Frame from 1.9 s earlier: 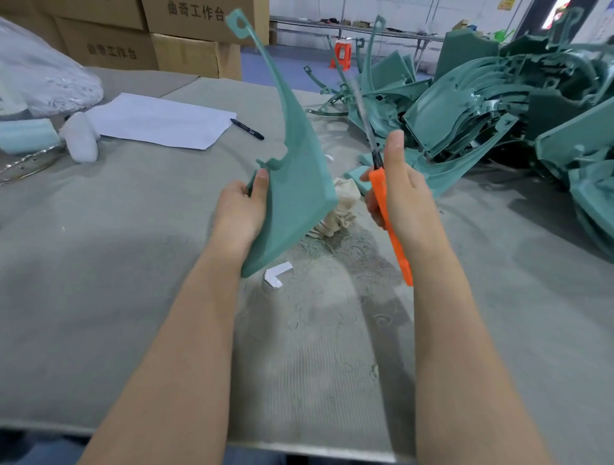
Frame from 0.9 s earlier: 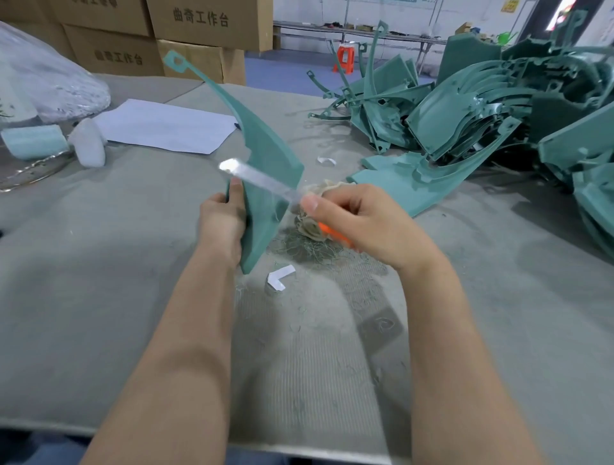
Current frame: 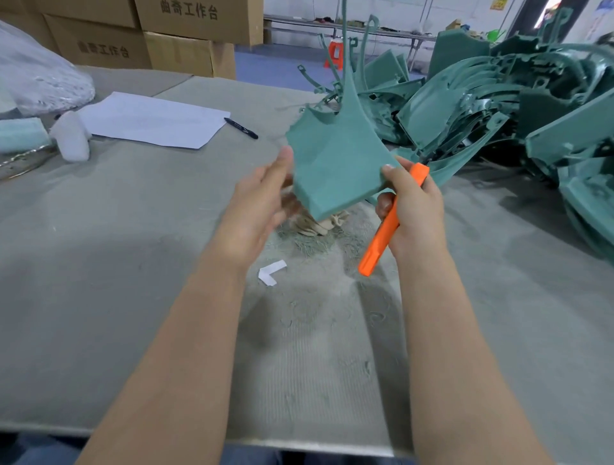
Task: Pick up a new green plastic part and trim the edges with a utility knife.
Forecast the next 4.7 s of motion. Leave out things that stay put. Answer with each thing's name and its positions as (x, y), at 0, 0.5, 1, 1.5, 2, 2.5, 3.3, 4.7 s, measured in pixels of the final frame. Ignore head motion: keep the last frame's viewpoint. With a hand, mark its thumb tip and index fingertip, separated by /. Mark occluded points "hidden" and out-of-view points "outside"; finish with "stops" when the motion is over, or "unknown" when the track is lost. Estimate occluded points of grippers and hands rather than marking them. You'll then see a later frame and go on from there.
green plastic part with long thin arm: (338, 158) (286, 168) (280, 171) (273, 165) (290, 168) (274, 166) (261, 165) (214, 133)
orange utility knife: (401, 206) (392, 182) (346, 190) (353, 185) (371, 182) (350, 185) (324, 193) (372, 226)
left hand: (288, 151)/(302, 165) (275, 177)/(275, 179) (272, 183)/(274, 184) (265, 179)/(266, 175) (279, 184)/(277, 182) (269, 183)/(266, 183) (255, 177)/(257, 173) (217, 147)/(223, 143)
right hand: (383, 172)/(388, 165) (384, 147)/(382, 198) (319, 164)/(342, 206) (329, 158)/(346, 202) (352, 152)/(367, 198) (327, 161)/(349, 206) (294, 174)/(322, 210) (328, 202)/(353, 212)

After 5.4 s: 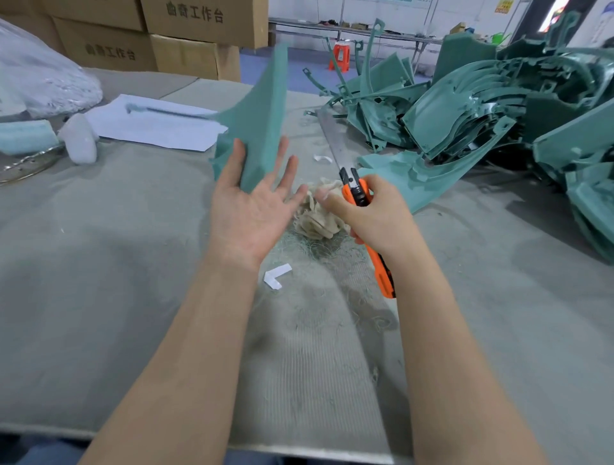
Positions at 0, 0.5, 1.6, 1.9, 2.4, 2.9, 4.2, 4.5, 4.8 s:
green plastic part with long thin arm: (254, 125) (250, 148) (314, 187) (327, 155) (302, 163) (289, 172) (279, 177) stops
orange utility knife: (363, 206) (366, 205) (399, 197) (393, 202) (369, 207) (376, 189) (359, 193) stops
left hand: (252, 142)/(282, 134) (247, 152)/(262, 153) (292, 186)/(297, 177) (252, 127)/(295, 140) (271, 153)/(273, 165) (274, 171)/(284, 177) (270, 177)/(275, 181) stops
right hand: (315, 188)/(341, 195) (342, 174)/(348, 196) (367, 183)/(365, 178) (365, 185)/(368, 189) (352, 159)/(338, 179) (352, 147)/(348, 188) (344, 160)/(361, 209) stops

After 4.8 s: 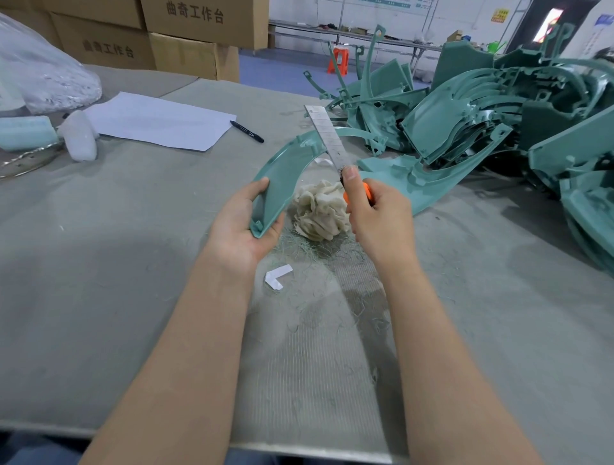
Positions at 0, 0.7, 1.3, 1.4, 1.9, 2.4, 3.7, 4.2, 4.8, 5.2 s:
green plastic part with long thin arm: (281, 177) (277, 181) (273, 174) (271, 172) (277, 177) (277, 178) (264, 177) (258, 177) (259, 178) (258, 183)
orange utility knife: (361, 196) (343, 202) (317, 243) (307, 242) (358, 197) (364, 194) (319, 220) (318, 221) (319, 223) (324, 213)
left hand: (274, 179)/(278, 185) (272, 181)/(276, 188) (260, 180)/(264, 181) (261, 180)/(263, 184) (273, 179)/(277, 185) (272, 181)/(276, 187) (260, 178)/(262, 182) (251, 178)/(254, 182) stops
right hand: (347, 161)/(361, 212) (322, 177)/(338, 217) (285, 215)/(312, 250) (280, 215)/(304, 251) (340, 167)/(359, 213) (342, 168)/(364, 212) (297, 196)/(323, 236) (294, 199)/(327, 235) (296, 198)/(322, 237) (296, 196)/(333, 230)

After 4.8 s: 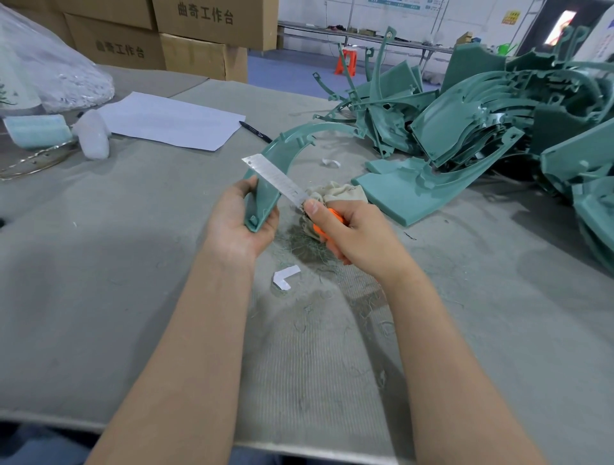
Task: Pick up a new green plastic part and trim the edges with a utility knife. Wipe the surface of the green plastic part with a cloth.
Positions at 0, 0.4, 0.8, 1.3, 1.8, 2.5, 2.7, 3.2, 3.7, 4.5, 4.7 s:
green plastic part with long thin arm: (269, 178) (267, 183) (263, 185) (256, 174) (290, 142) (290, 170) (279, 148) (270, 110) (287, 97) (293, 159) (297, 161)
orange utility knife: (329, 224) (334, 214) (329, 220) (323, 219) (363, 195) (405, 218) (405, 233) (408, 248) stops
beige cloth rag: (331, 201) (331, 201) (331, 201) (331, 201) (331, 201) (331, 201) (331, 201) (331, 201) (331, 201) (401, 129) (393, 156)
left hand: (262, 179)/(264, 183) (261, 183)/(263, 184) (257, 186)/(260, 182) (249, 182)/(252, 173) (249, 142)/(265, 141) (264, 160)/(264, 156) (252, 156)/(252, 157) (239, 147)/(284, 137) (242, 123)/(273, 113) (274, 147)/(291, 154) (271, 145)/(285, 153)
right hand: (305, 199)/(330, 238) (305, 197)/(341, 232) (298, 204)/(327, 235) (303, 191)/(317, 233) (335, 191)/(348, 200) (380, 201)/(392, 198) (387, 215)/(402, 216) (268, 183)/(240, 197) (314, 114)/(273, 139) (427, 132)/(420, 119) (421, 148)/(407, 154)

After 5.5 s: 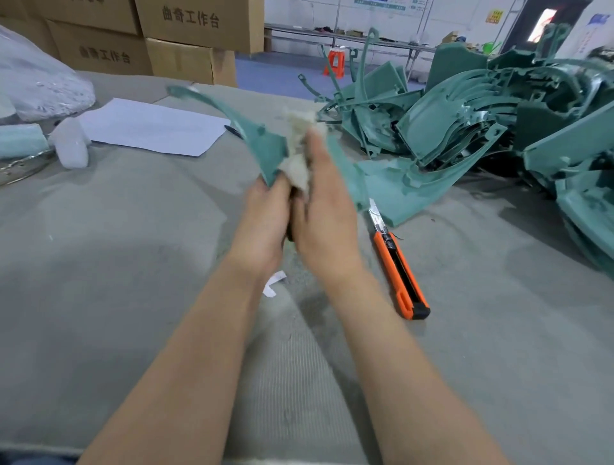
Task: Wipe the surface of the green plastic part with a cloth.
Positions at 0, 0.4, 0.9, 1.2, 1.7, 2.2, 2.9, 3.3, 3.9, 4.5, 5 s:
green plastic part with long thin arm: (293, 158) (301, 158) (294, 177) (299, 170) (324, 162) (269, 142) (232, 157) (269, 168) (283, 153) (295, 160) (243, 156)
beige cloth rag: (299, 151) (308, 145) (351, 199) (363, 193) (376, 191) (390, 162) (262, 160) (300, 160) (317, 170) (333, 164) (324, 202)
left hand: (282, 169)/(304, 167) (274, 149)/(303, 151) (260, 140)/(286, 152) (280, 153)/(284, 149) (336, 204)/(300, 123) (269, 187)/(262, 140) (197, 137)/(266, 127) (244, 140)/(302, 149) (288, 148)/(317, 164) (289, 148)/(322, 159) (193, 138)/(239, 127)
right hand: (295, 189)/(303, 144) (296, 191)/(301, 147) (340, 163)/(339, 194) (361, 163)/(343, 177) (386, 171)/(372, 180) (409, 132)/(400, 125) (269, 192)/(269, 146) (297, 190)/(305, 155) (310, 185)/(308, 178) (318, 182)/(326, 159) (332, 179)/(320, 204)

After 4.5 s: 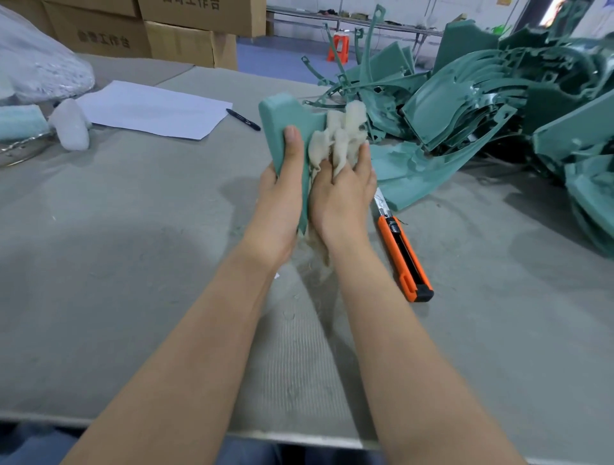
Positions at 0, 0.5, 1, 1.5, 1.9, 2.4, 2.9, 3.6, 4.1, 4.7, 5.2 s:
green plastic part with long thin arm: (299, 139) (246, 135) (324, 193) (304, 207) (296, 246) (320, 258) (317, 261) (292, 204) (279, 205) (270, 206) (271, 201)
beige cloth rag: (338, 144) (329, 183) (390, 181) (359, 192) (304, 188) (395, 152) (404, 176) (445, 187) (441, 178) (435, 167) (455, 170)
left hand: (293, 126)/(327, 138) (195, 115)/(241, 105) (256, 120)/(314, 161) (300, 175)/(309, 169) (305, 206)/(319, 188) (327, 219)/(337, 204) (317, 214)/(331, 211) (264, 182)/(271, 171) (254, 182)/(264, 173) (245, 183)/(253, 175) (247, 174)/(259, 168)
right hand: (322, 163)/(330, 140) (337, 160)/(324, 185) (394, 138)/(377, 170) (358, 155)/(348, 190) (292, 164)/(303, 140) (399, 125)/(405, 127) (425, 132)/(397, 155) (482, 167)/(456, 162) unknown

